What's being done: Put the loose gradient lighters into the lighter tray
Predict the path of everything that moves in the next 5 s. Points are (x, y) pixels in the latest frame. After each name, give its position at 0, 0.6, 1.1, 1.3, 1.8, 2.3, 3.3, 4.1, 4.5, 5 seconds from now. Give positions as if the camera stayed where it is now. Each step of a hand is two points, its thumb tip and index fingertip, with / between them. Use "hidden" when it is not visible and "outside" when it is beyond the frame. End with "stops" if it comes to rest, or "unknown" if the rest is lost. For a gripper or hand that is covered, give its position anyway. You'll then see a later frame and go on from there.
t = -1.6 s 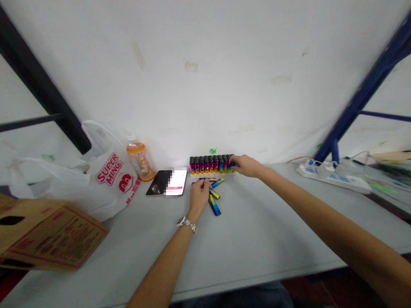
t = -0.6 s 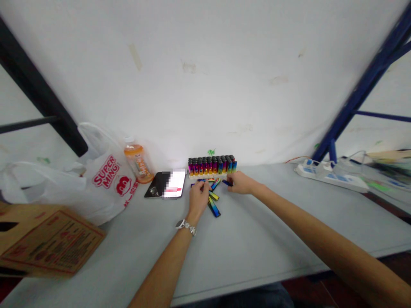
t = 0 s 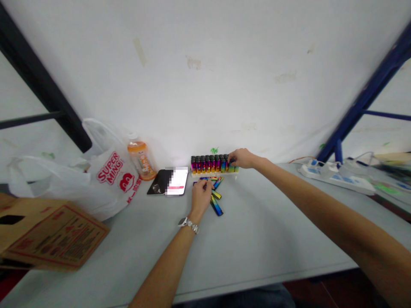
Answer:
blue-yellow gradient lighter: (218, 183) (218, 183) (218, 183) (218, 183) (218, 183) (225, 182) (232, 186) (230, 187) (229, 187) (222, 165)
left hand: (209, 180)/(213, 189) (209, 181)/(213, 188) (206, 179)/(209, 186) (204, 179)/(207, 186) (209, 191)/(213, 185) (212, 183)/(215, 182) stops
right hand: (234, 165)/(229, 163) (230, 165)/(227, 161) (228, 163)/(226, 161) (230, 162)/(227, 162) (227, 174)/(222, 169) (226, 186)/(224, 183) (233, 179)/(229, 190) (230, 180)/(228, 191) (225, 177)/(222, 183) (216, 167)/(215, 165)

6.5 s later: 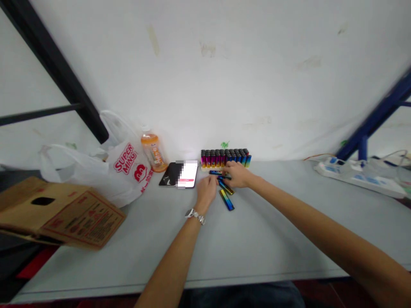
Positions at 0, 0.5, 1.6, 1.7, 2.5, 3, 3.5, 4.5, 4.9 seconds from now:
blue-yellow gradient lighter: (224, 178) (239, 172) (243, 181) (243, 181) (225, 179) (224, 157) (225, 159) stops
left hand: (212, 177)/(218, 185) (217, 177)/(223, 186) (221, 176)/(223, 186) (221, 176)/(223, 186) (234, 177)/(233, 177) (227, 159)/(229, 156) (228, 158)/(228, 156) (216, 160)/(226, 154) (208, 174)/(212, 173)
right hand: (224, 180)/(224, 177) (233, 172)/(233, 174) (244, 171)/(240, 185) (244, 170)/(240, 185) (235, 176)/(229, 177) (237, 176)/(236, 172) (235, 177)/(233, 175) (230, 179)/(227, 176) (225, 177)/(226, 174)

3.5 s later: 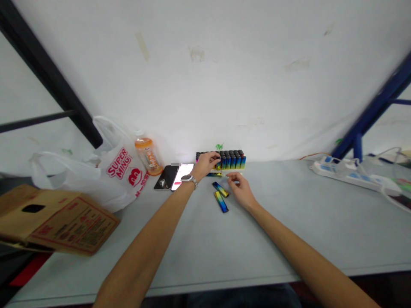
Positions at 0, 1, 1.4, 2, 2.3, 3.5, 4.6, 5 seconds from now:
blue-yellow gradient lighter: (214, 175) (214, 175) (214, 176) (222, 182) (226, 177) (213, 177) (213, 179) (213, 174)
left hand: (221, 160)/(222, 158) (209, 162)/(219, 156) (202, 177)/(205, 175) (214, 180)/(217, 176) (207, 180)/(211, 178) (219, 178)/(219, 182) (218, 178)/(215, 189) (211, 167)/(219, 177)
right hand: (228, 180)/(227, 177) (224, 181)/(220, 178) (220, 180)/(221, 176) (222, 183)/(222, 182) (225, 178)/(229, 174) (230, 172)/(228, 183) (227, 175)/(227, 189) (227, 175)/(226, 189)

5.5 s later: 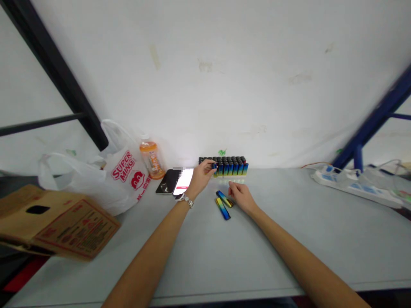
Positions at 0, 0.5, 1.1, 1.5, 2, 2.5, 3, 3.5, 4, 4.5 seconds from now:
blue-yellow gradient lighter: (224, 198) (224, 198) (224, 198) (224, 198) (224, 198) (224, 198) (224, 195) (221, 186) (218, 184) (215, 187)
left hand: (217, 170)/(216, 164) (216, 170)/(217, 165) (217, 169)/(219, 164) (218, 168)/(218, 166) (210, 171)/(218, 163) (226, 193)/(228, 188) (214, 180)/(215, 180) (224, 182)/(224, 182) (216, 175)/(223, 185) (215, 176)/(220, 191)
right hand: (229, 182)/(229, 196) (229, 181)/(229, 196) (229, 182)/(229, 196) (230, 182)/(229, 196) (226, 187)/(229, 196) (232, 188)/(234, 194) (223, 195)/(228, 196) (221, 188)/(224, 191) (229, 182)/(227, 194) (229, 182)/(227, 195)

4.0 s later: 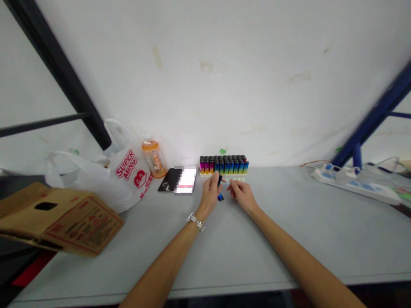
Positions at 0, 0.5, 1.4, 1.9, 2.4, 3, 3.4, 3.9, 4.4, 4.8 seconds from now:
blue-yellow gradient lighter: (220, 181) (217, 184) (209, 176) (210, 166) stops
blue-yellow gradient lighter: (220, 196) (220, 196) (220, 196) (220, 196) (220, 196) (216, 192) (218, 194) (214, 184) (212, 186) (210, 185)
left hand: (218, 173)/(224, 183) (216, 173)/(221, 188) (217, 174)/(215, 176) (214, 168)/(215, 163) (214, 167)/(215, 164) (205, 173)/(213, 162) (215, 199)/(224, 192) (222, 186)/(222, 185) (211, 179)/(215, 191) (207, 174)/(215, 190)
right hand: (230, 180)/(228, 191) (230, 180)/(228, 192) (228, 182)/(227, 193) (225, 186)/(226, 197) (225, 186)/(225, 196) (219, 192)/(224, 196) (220, 195)/(223, 197) (233, 178)/(229, 187) stops

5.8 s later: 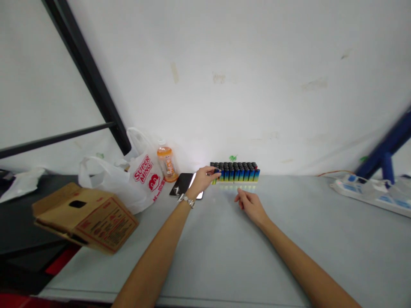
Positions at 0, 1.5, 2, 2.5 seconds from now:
left hand: (221, 174)/(219, 172) (212, 181)/(218, 166) (229, 181)/(228, 164) (232, 180)/(231, 164)
right hand: (238, 189)/(235, 203) (237, 191)/(235, 200) (233, 175)/(236, 163) (233, 175)/(235, 164)

